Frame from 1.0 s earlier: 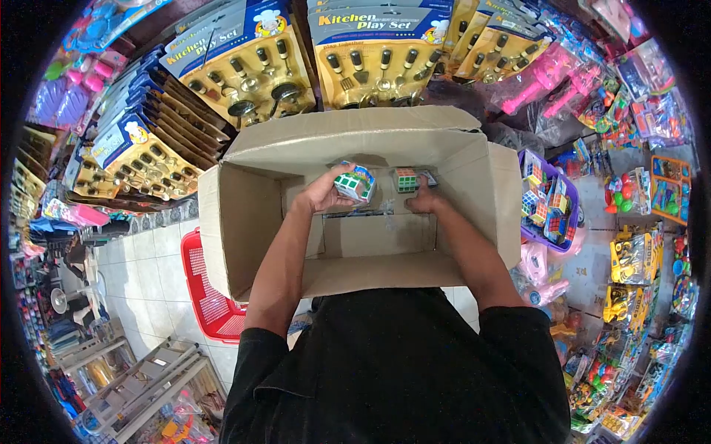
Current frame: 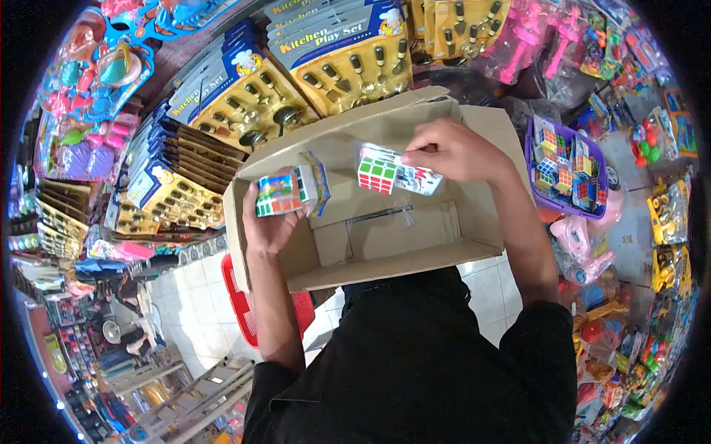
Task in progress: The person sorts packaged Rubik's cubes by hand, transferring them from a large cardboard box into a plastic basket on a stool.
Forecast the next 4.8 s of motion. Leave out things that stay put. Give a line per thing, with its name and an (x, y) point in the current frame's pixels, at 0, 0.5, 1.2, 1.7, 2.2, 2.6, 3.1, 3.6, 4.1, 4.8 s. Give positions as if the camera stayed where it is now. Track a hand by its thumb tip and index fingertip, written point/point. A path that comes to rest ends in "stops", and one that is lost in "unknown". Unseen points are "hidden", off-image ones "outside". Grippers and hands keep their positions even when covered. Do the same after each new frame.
red-faced Rubik's cube in white blister pack: (394, 172) (436, 230) (482, 359) (584, 319) (616, 303) (626, 258) (585, 156) (567, 149) (586, 141) (586, 142)
green-faced Rubik's cube in clear wrapper: (284, 192) (329, 262) (415, 372) (565, 320) (625, 286) (613, 237) (581, 161) (575, 164) (585, 170) (588, 196)
left hand: (245, 184)/(282, 170) (278, 257)/(327, 230) (382, 376)/(420, 340) (564, 312)/(565, 290) (625, 274)/(623, 275) (611, 226)/(609, 226) (570, 153)/(575, 151) (566, 159)/(569, 155) (578, 163)/(579, 160) (579, 185)/(579, 189)
right hand: (412, 158)/(416, 158) (469, 231)/(470, 231) (498, 375)/(498, 339) (592, 328)/(601, 294) (620, 315)/(629, 286) (631, 269)/(635, 246) (592, 160)/(594, 142) (573, 146)/(577, 142) (595, 160)/(591, 147) (591, 214)/(589, 190)

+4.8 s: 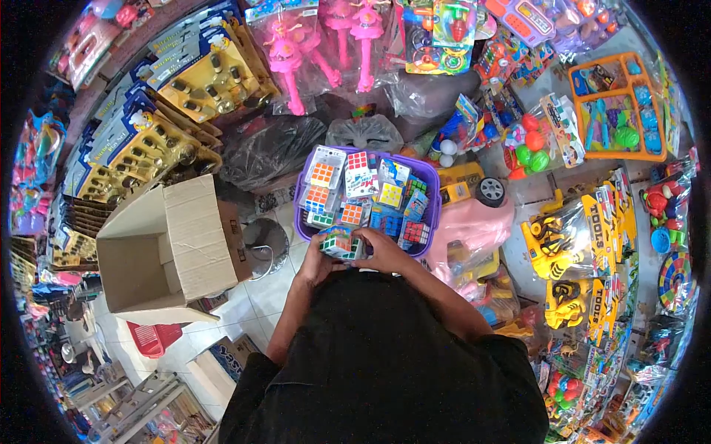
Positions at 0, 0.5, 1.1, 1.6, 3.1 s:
green-faced Rubik's cube in clear wrapper: (343, 244) (349, 212) stops
small wrapped Rubik's cube with blue label: hidden (313, 232) (339, 244) (361, 234) (363, 246)
left hand: (324, 233)/(346, 233) (301, 227)/(314, 224) (338, 242)/(334, 235) (358, 243)/(350, 229) (299, 177)/(308, 187)
right hand: (356, 264)/(356, 233) (355, 226)/(356, 201) (354, 258)/(355, 232) (364, 254)/(372, 231) (448, 207)/(435, 215)

